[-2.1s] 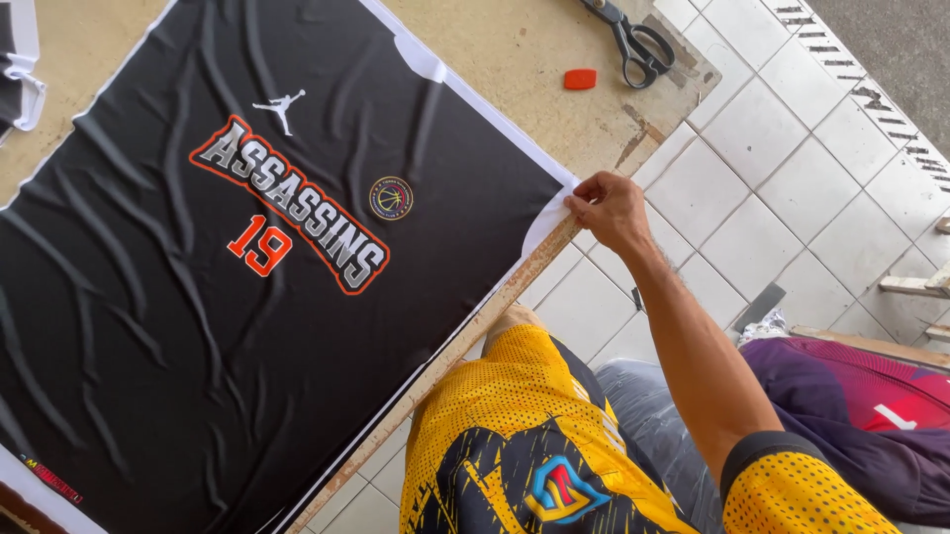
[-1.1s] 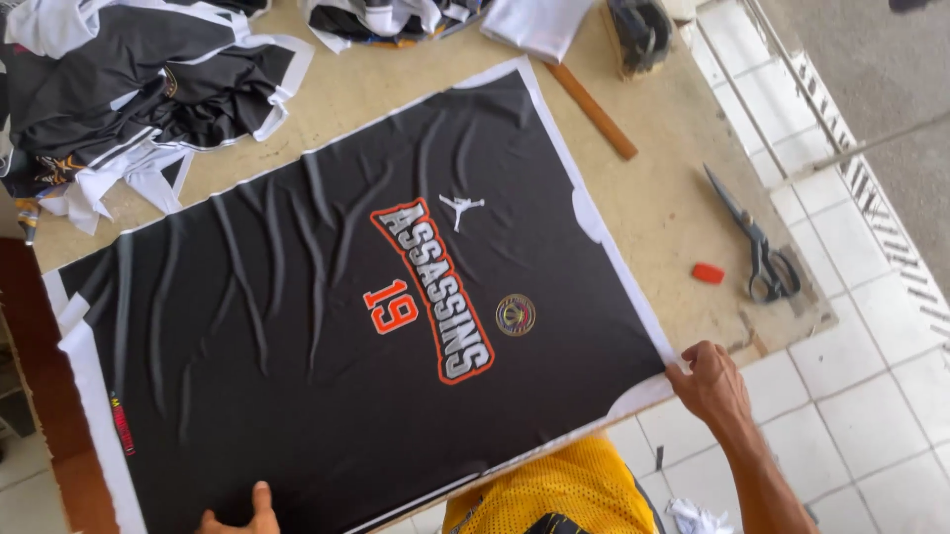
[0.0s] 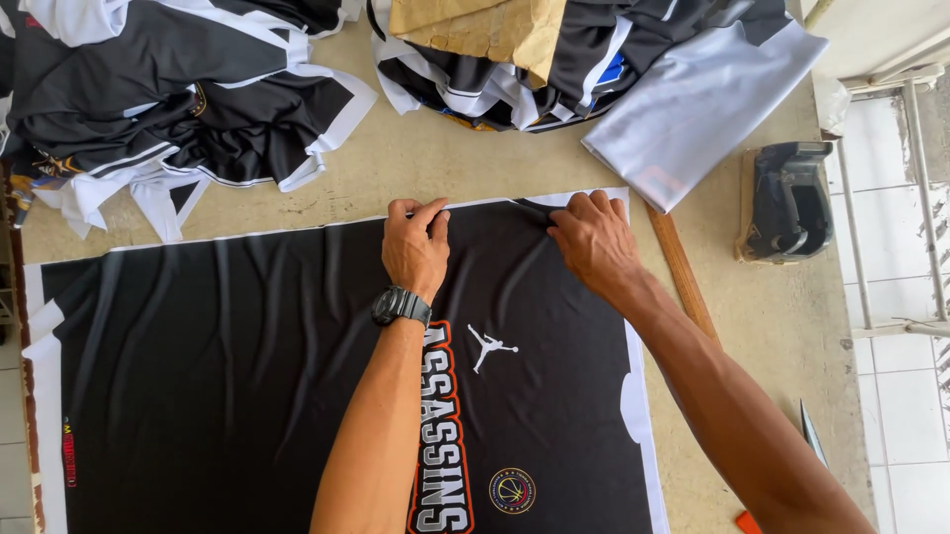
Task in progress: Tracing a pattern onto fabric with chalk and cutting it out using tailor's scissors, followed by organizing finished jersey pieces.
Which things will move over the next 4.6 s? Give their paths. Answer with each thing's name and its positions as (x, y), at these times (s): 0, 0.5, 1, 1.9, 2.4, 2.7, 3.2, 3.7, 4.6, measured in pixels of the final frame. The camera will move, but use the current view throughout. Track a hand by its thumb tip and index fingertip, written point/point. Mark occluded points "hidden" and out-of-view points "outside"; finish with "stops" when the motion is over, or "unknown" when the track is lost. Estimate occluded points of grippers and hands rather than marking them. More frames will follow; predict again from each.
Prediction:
left hand: (445, 213)/(443, 203) (445, 213)/(444, 209) (445, 211)/(442, 207) (472, 206)/(467, 190) (582, 188)/(585, 189) (590, 188)/(589, 187) (590, 188)/(599, 172) (590, 182)/(597, 160) (588, 175)/(590, 162)
right hand: (551, 228)/(557, 223) (576, 236)/(557, 197) (623, 278)/(637, 277) (625, 319)/(640, 327) (606, 475)/(621, 457) (603, 474)/(620, 457) (624, 465)/(642, 467) (626, 465)/(641, 470) (632, 483)/(638, 473)

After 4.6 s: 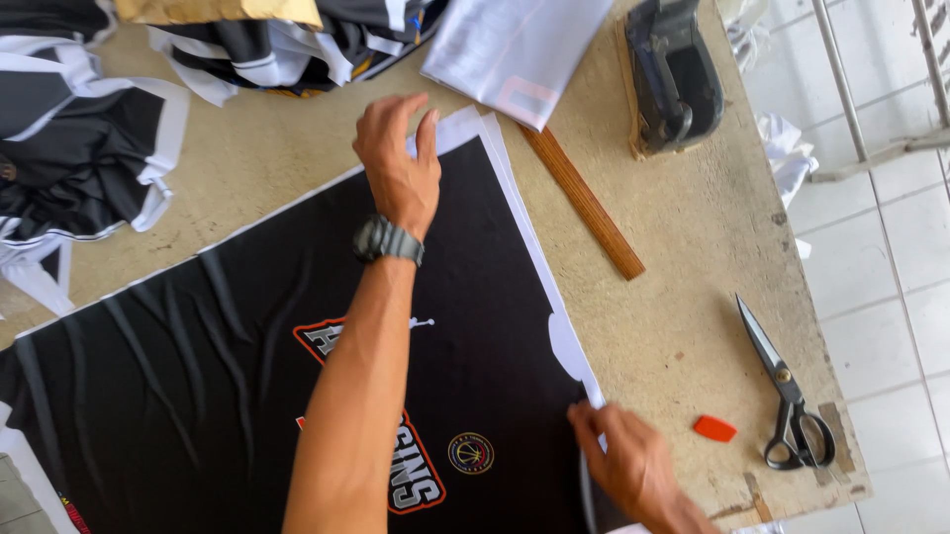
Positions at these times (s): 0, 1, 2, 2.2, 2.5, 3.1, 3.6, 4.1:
black ASSASSINS 19 jersey panel: (282, 415) (294, 438) (294, 438) (267, 485) (219, 526) outside outside outside
left hand: (439, 121)/(433, 105) (418, 276)/(412, 254) outside outside outside outside outside outside
right hand: (575, 429)/(578, 418) (604, 152)/(694, 65) (556, 319)/(543, 317) (507, 481)/(520, 466) (490, 517)/(494, 516) (487, 523)/(499, 507) outside/(481, 523) outside

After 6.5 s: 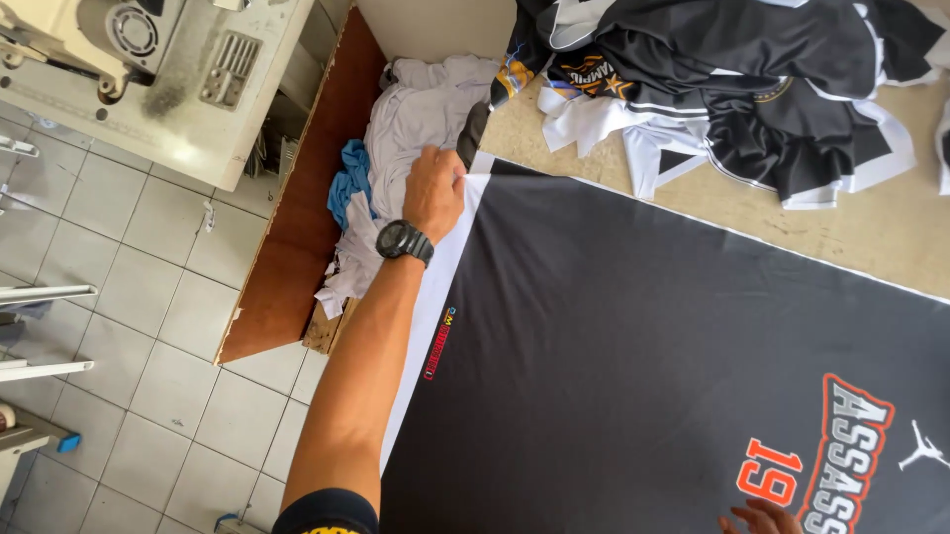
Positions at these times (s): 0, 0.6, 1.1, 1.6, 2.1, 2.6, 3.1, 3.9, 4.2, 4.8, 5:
left hand: (458, 179)/(458, 173) (489, 233)/(484, 224) (510, 302)/(506, 290) (480, 137)/(484, 132) (481, 160)/(473, 153) (450, 171)/(438, 159) (415, 407)/(408, 386) (430, 505)/(416, 469) outside/(525, 505) outside outside
right hand: (723, 509)/(736, 508) (704, 252)/(712, 243) (691, 264)/(716, 245) (689, 267)/(719, 248) (688, 267)/(718, 248) (704, 298)/(714, 271) outside outside outside outside outside

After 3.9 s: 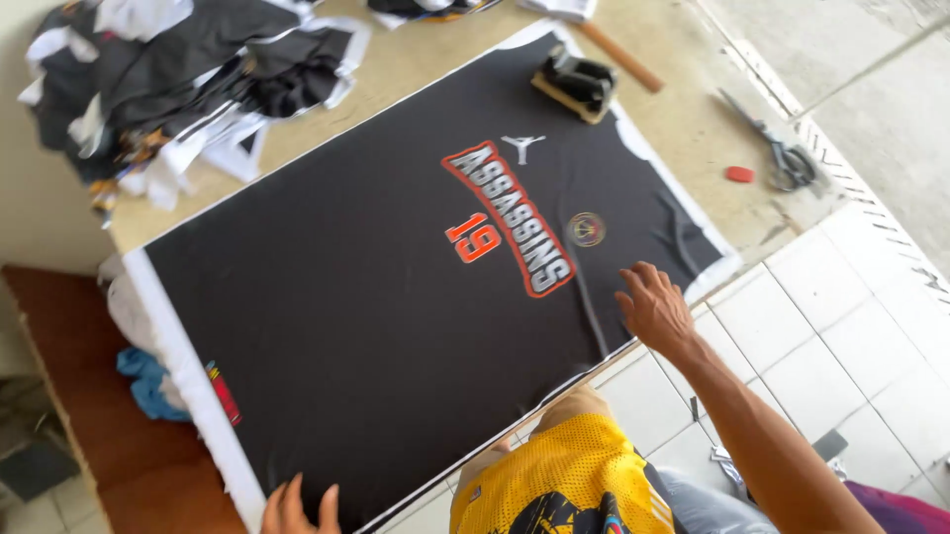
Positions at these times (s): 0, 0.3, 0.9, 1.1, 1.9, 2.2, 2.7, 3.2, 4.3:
black tape dispenser: (576, 83) (576, 83) (576, 83) (576, 83) (576, 83) (576, 83) (569, 78) outside hidden
left hand: (329, 482)/(291, 471) (397, 413)/(368, 406) (572, 358)/(520, 335) (571, 361)/(519, 337) (574, 382)/(538, 358) (553, 340)/(523, 331) (563, 312)/(530, 289) (568, 309)/(533, 285) (926, 285)/(880, 298)
right hand: (619, 297)/(622, 273) (701, 259)/(705, 258) (725, 254)/(733, 261) (729, 249)/(739, 254) (744, 272)/(724, 253) (720, 229)/(708, 223) (573, 101)/(583, 65) (651, 20)/(673, 3) (687, 263)/(666, 245)

